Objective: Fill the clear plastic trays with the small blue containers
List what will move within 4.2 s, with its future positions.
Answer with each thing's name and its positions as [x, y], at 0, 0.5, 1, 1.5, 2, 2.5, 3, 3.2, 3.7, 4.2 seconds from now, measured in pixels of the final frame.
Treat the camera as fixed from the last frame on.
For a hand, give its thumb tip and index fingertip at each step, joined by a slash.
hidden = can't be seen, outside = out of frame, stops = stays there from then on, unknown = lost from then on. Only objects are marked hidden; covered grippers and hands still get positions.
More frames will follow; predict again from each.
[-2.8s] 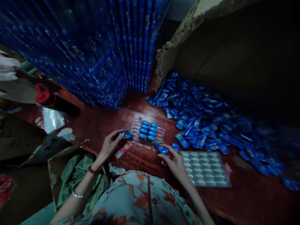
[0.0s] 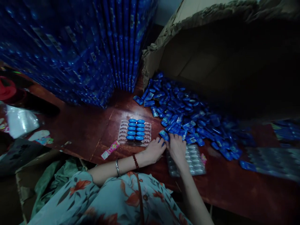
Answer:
small blue container: [164, 135] [130, 153] [115, 147] [130, 146] [130, 143] [131, 141] stops
small blue container: [172, 136] [157, 146] [141, 146] [138, 146] [137, 143] stops
small blue container: hidden hidden hidden hidden hidden hidden hidden [143, 112] [121, 111] [121, 115]
small blue container: hidden hidden hidden hidden hidden hidden [152, 112] [153, 116] [148, 121] [146, 123]
left hand: [162, 155]/[165, 146] [137, 165]/[140, 146] [117, 147]/[117, 142] [125, 148]/[133, 144] [131, 137]/[133, 125] [134, 120]/[135, 111] [151, 106]/[154, 105] [147, 111]/[150, 106] [120, 107]/[120, 105] [118, 112]/[120, 108]
right hand: [167, 138]/[169, 135] [157, 147]/[156, 140] [144, 149]/[141, 143] [138, 148]/[134, 146] [138, 139]/[141, 125] [146, 120]/[145, 113] [153, 115]/[153, 109] [154, 118]/[153, 112] [150, 123]/[146, 118] [149, 123]/[144, 121]

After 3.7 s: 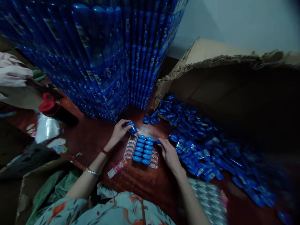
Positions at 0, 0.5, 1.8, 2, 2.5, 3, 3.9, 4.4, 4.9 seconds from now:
small blue container: [132, 128] [131, 132] [130, 136] [132, 138] hidden hidden [133, 135] stops
small blue container: hidden hidden hidden hidden hidden hidden [131, 126] [120, 136] [124, 144]
small blue container: hidden hidden hidden hidden hidden hidden [167, 130] [156, 150] [154, 149]
left hand: [132, 124]/[132, 122] [130, 129]/[132, 125] [126, 135]/[130, 129] [127, 140]/[136, 134] [133, 139]/[143, 134] [131, 139]/[142, 127] [132, 128]/[135, 121] [119, 141]/[122, 133] [123, 145]/[123, 141]
right hand: [160, 144]/[156, 138] [159, 144]/[154, 141] [159, 144]/[154, 140] [159, 145]/[154, 140] [158, 144]/[153, 140] [156, 143]/[152, 139] [167, 134]/[166, 128] [162, 156]/[156, 147] [159, 153]/[152, 146]

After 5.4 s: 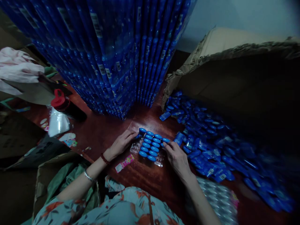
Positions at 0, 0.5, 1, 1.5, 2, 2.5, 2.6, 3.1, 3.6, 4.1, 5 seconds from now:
small blue container: hidden hidden hidden [179, 140] [184, 144] [127, 143] [126, 142] [132, 138] [137, 135] hidden hidden
small blue container: hidden hidden hidden [197, 130] [202, 146] [168, 149] [164, 148] [163, 149] [159, 145] stops
left hand: [133, 139]/[140, 135] [141, 138]/[144, 138] [141, 137]/[147, 128] [165, 146]/[172, 140] [180, 152]/[186, 142] [125, 145]/[127, 138] [126, 142]/[124, 134] [128, 140]/[134, 135] [134, 138]/[140, 137] [133, 138]/[139, 137] [148, 134]/[149, 123]
right hand: [166, 148]/[161, 143] [164, 146]/[161, 144] [168, 120]/[160, 115] [191, 130]/[195, 124] [210, 148]/[215, 144] [173, 153]/[171, 148] [170, 153]/[165, 147] [168, 153]/[165, 150] [160, 149]/[155, 148] [177, 138]/[180, 132] [178, 155]/[182, 145]

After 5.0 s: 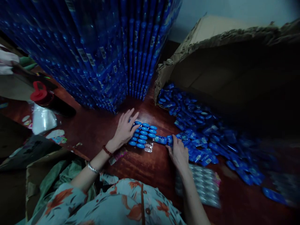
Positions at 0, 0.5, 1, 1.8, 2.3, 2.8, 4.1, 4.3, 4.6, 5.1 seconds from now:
small blue container: [160, 140] [159, 142] [129, 150] [125, 137] [126, 134] [126, 134] [126, 134] [126, 134] [126, 134] hidden
small blue container: [170, 141] [179, 140] [153, 140] [150, 139] [151, 138] [151, 138] [151, 138] [151, 138] [151, 138] hidden
small blue container: hidden hidden hidden hidden hidden [169, 155] [116, 140] [121, 140] [123, 138] [123, 135]
small blue container: hidden hidden hidden hidden hidden [172, 138] [151, 144] [150, 144] [149, 142] [149, 140]
left hand: [139, 126]/[140, 115] [166, 147]/[168, 143] [122, 153]/[130, 145] [123, 140]/[127, 139] [122, 143]/[130, 136] [163, 152]/[171, 143] [116, 141]/[117, 138] [119, 142]/[123, 138] [122, 142]/[127, 141] [121, 140]/[127, 133]
right hand: [169, 144]/[173, 135] [177, 142]/[178, 137] [156, 144]/[152, 139] [155, 144]/[148, 136] [188, 134]/[194, 128] [172, 141]/[172, 136] [155, 147]/[151, 142] [156, 147]/[152, 141] [151, 145]/[147, 142] [160, 136]/[158, 128]

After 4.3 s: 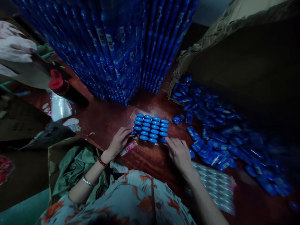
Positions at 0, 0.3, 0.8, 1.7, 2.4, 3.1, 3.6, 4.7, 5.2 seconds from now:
small blue container: hidden hidden hidden hidden [179, 140] [125, 135] [132, 134] [134, 131] [134, 131]
small blue container: hidden hidden hidden [201, 144] [199, 147] [160, 143] [160, 142] [159, 139] [159, 138]
left hand: [131, 135]/[135, 131] [133, 136]/[138, 135] [132, 134]/[139, 127] [187, 136]/[196, 128] [175, 147]/[182, 139] [125, 136]/[125, 133] [130, 138]/[136, 136] [133, 136]/[135, 138] [133, 127]/[136, 118]
right hand: [169, 144]/[164, 137] [163, 141]/[159, 137] [174, 133]/[172, 125] [203, 147]/[205, 139] [205, 151]/[207, 145] [166, 145]/[159, 142] [164, 144]/[160, 142] [160, 142]/[155, 141] [161, 138]/[161, 126]

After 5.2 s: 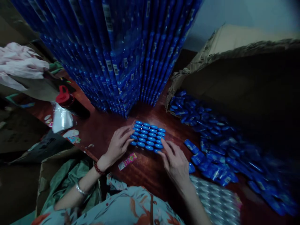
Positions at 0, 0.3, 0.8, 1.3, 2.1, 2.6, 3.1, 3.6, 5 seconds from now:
clear plastic tray: [147, 137] [147, 135] [150, 134] [151, 130] [151, 130] [151, 135] stops
small blue container: [158, 151] [160, 147] [163, 143] hidden hidden [162, 146] stops
left hand: [132, 139]/[136, 130] [144, 127]/[140, 118] [130, 123]/[137, 120] [129, 111]/[136, 115] [132, 113]/[140, 115] [137, 144]/[136, 138] [134, 143]/[141, 143] [134, 145]/[137, 143] [134, 147]/[139, 147]
right hand: [160, 151]/[160, 138] [152, 135]/[154, 124] [169, 128]/[163, 125] [170, 118]/[163, 121] [169, 119]/[164, 121] [164, 149]/[162, 142] [163, 146]/[162, 144] [165, 148]/[161, 148] [162, 148]/[159, 147]

